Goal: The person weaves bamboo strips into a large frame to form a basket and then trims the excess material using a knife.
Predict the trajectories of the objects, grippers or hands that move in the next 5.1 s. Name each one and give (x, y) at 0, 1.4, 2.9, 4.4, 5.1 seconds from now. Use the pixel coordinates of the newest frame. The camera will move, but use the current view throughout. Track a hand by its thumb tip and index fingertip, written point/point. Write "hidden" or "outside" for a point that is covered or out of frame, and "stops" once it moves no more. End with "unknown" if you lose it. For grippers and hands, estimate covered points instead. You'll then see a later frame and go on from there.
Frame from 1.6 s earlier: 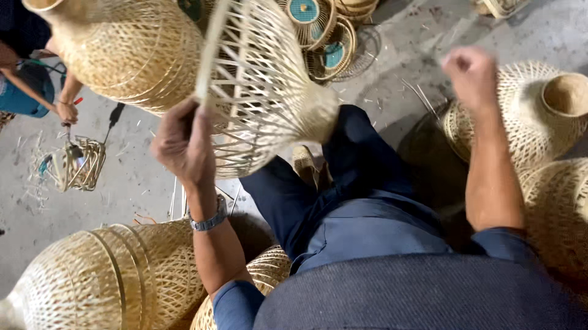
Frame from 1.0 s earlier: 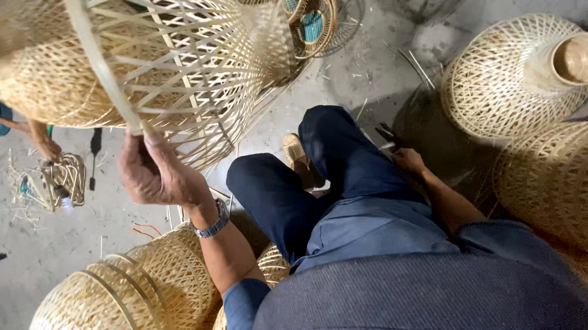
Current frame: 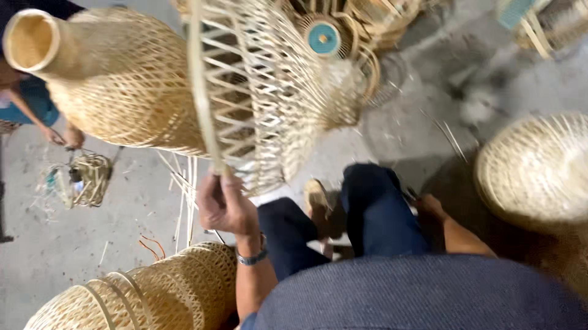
open-weave bamboo basket with narrow neck: (262, 92) (294, 158) (355, 160) stops
wooden-handled knife: hidden hidden (430, 106) (422, 121) (427, 118)
left hand: (223, 176)/(212, 171) (237, 241)/(227, 232) (354, 116)/(348, 105) (367, 125)/(352, 107) (365, 125)/(352, 106)
right hand: (397, 196)/(403, 194) (431, 209)/(431, 214) (424, 117)/(409, 111) (396, 136)/(365, 105) (408, 130)/(380, 113)

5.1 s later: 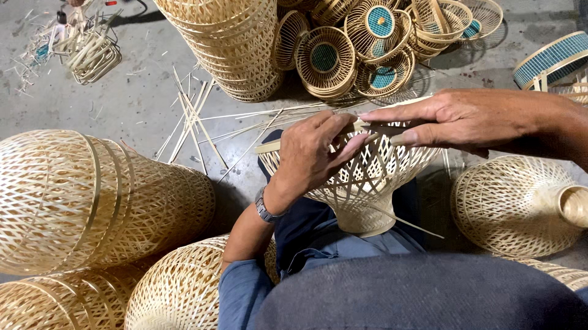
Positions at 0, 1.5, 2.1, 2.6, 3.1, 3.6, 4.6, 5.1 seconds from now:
open-weave bamboo basket with narrow neck: (356, 179) (369, 101) (362, 78) (358, 76) (360, 75) (370, 86) (366, 126) (346, 104)
wooden-handled knife: (427, 131) (387, 129) (374, 122) (374, 139) (380, 144) (380, 148) (437, 131) (448, 172)
left hand: (365, 139)/(351, 118) (324, 102)/(334, 92) (321, 106)/(329, 92) (317, 108)/(325, 93) (316, 113)/(324, 97) (318, 118)/(325, 97) (304, 124)/(311, 112) (275, 124)/(281, 113)
right hand: (408, 143)/(379, 123) (355, 128)/(364, 112) (346, 114)/(358, 111) (347, 116)/(347, 93) (353, 124)/(343, 97) (350, 135)/(338, 101) (408, 125)/(415, 118) (441, 147)/(432, 146)

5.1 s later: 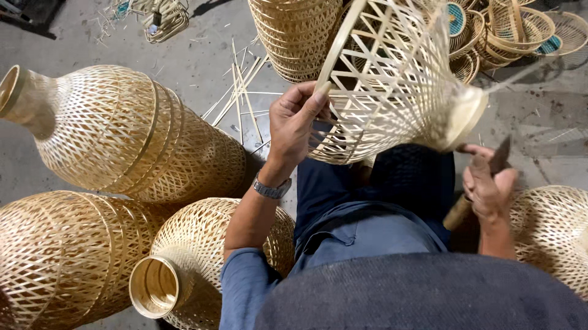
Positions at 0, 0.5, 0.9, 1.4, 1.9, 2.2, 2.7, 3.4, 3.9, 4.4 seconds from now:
open-weave bamboo basket with narrow neck: (390, 87) (383, 90) (380, 92) (382, 93) (384, 96) (387, 96) (386, 98) (381, 98) stops
wooden-handled knife: (480, 182) (466, 161) (467, 165) (466, 169) (465, 170) (466, 171) (466, 175) (462, 174) (466, 169) (466, 171)
left hand: (319, 95)/(326, 87) (316, 119)/(315, 104) (316, 123)/(315, 105) (315, 118)/(315, 105) (319, 119)/(314, 101) (321, 121)/(317, 103) (318, 121)/(316, 101) (306, 119)/(302, 102) (296, 114)/(305, 100) (313, 106)/(314, 89)
right hand: (478, 154)/(468, 154) (444, 137)/(446, 133) (446, 142)/(449, 147) (445, 147)/(448, 152) (445, 149)/(446, 154) (447, 151)/(448, 155) (444, 153)/(447, 158) (440, 156)/(443, 159) (445, 149)/(446, 156) (445, 148)/(448, 153)

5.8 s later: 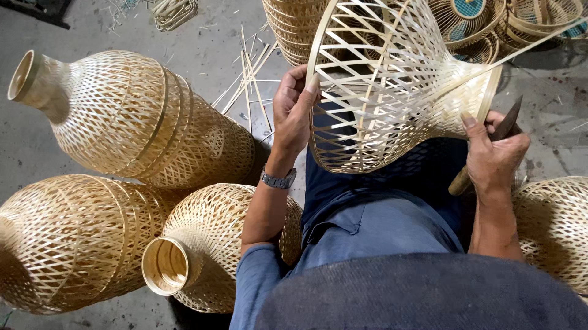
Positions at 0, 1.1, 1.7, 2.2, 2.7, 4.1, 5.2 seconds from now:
open-weave bamboo basket with narrow neck: (390, 84) (402, 78) (406, 79) (403, 78) (403, 79) (406, 65) (417, 56)
wooden-handled knife: (490, 145) (517, 114) (524, 111) (520, 110) (525, 113) (515, 118) (507, 124)
left hand: (313, 82)/(316, 67) (352, 107)/(335, 73) (348, 105)/(336, 72) (350, 110)/(350, 82) (335, 105)/(321, 78) (316, 85)/(312, 66) (314, 85)/(322, 71)
right hand: (467, 118)/(469, 120) (485, 91)/(490, 95) (490, 93)/(496, 94) (485, 97)/(496, 114) (490, 98)/(501, 115) (486, 100)/(491, 106) (484, 98)/(489, 96)

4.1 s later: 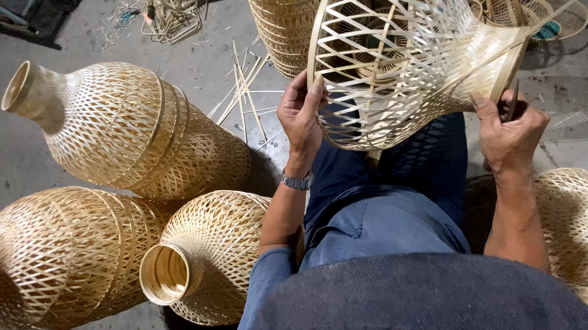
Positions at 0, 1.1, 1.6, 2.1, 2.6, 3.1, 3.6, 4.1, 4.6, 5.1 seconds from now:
open-weave bamboo basket with narrow neck: (402, 66) (413, 58) (411, 68) (411, 70) (409, 76) (409, 77) (414, 69) (416, 68) (415, 74) (417, 77)
wooden-handled knife: (508, 115) (500, 121) (494, 129) (495, 135) (492, 141) (494, 142) (497, 137) (496, 137) (492, 143) (498, 138)
left hand: (316, 87)/(311, 69) (314, 87)/(322, 74) (357, 93)/(352, 76) (353, 95)/(344, 82) (328, 82)/(318, 69) (326, 80)/(321, 61) (329, 86)/(326, 67) (333, 83)/(335, 68) (331, 86)/(330, 71) (319, 84)/(334, 68)
right hand: (480, 98)/(485, 104) (478, 97)/(482, 95) (472, 107)/(471, 107) (472, 117)/(477, 118) (469, 123)/(498, 124) (473, 125)/(498, 125) (475, 120)/(481, 126) (479, 114)/(480, 118) (474, 121)/(473, 126) (488, 108)/(489, 113)

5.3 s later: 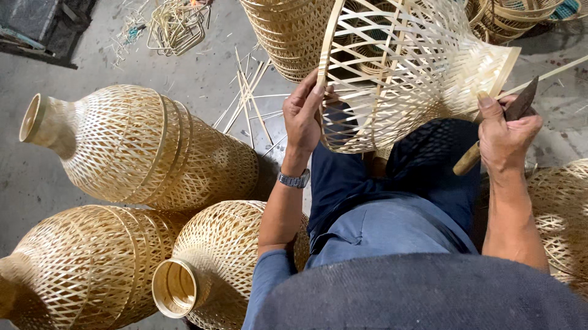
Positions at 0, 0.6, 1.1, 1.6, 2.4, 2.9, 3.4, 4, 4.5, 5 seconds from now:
open-weave bamboo basket with narrow neck: (406, 72) (411, 69) (372, 52) (357, 62) (388, 67) (388, 71) (406, 73) (410, 83) (396, 85) (393, 83)
wooden-handled knife: (498, 126) (508, 121) (510, 102) (475, 88) (521, 77) (522, 76) (538, 80) (536, 100) (559, 71) (499, 112)
left hand: (319, 89)/(321, 68) (318, 91)/(323, 72) (290, 79)/(298, 58) (267, 61)/(277, 37) (326, 114)/(336, 110) (317, 107)/(326, 92) (309, 105)/(333, 96) (322, 109)/(332, 97) (336, 121)/(334, 103) (339, 123)/(338, 107)
right hand: (484, 96)/(487, 101) (495, 90)/(498, 96) (493, 70)/(498, 59) (445, 71)/(453, 78) (481, 16)/(493, 30) (494, 26)/(497, 23) (520, 33)/(529, 32) (516, 56)/(530, 55) (516, 65)/(528, 67) (472, 96)/(447, 69)

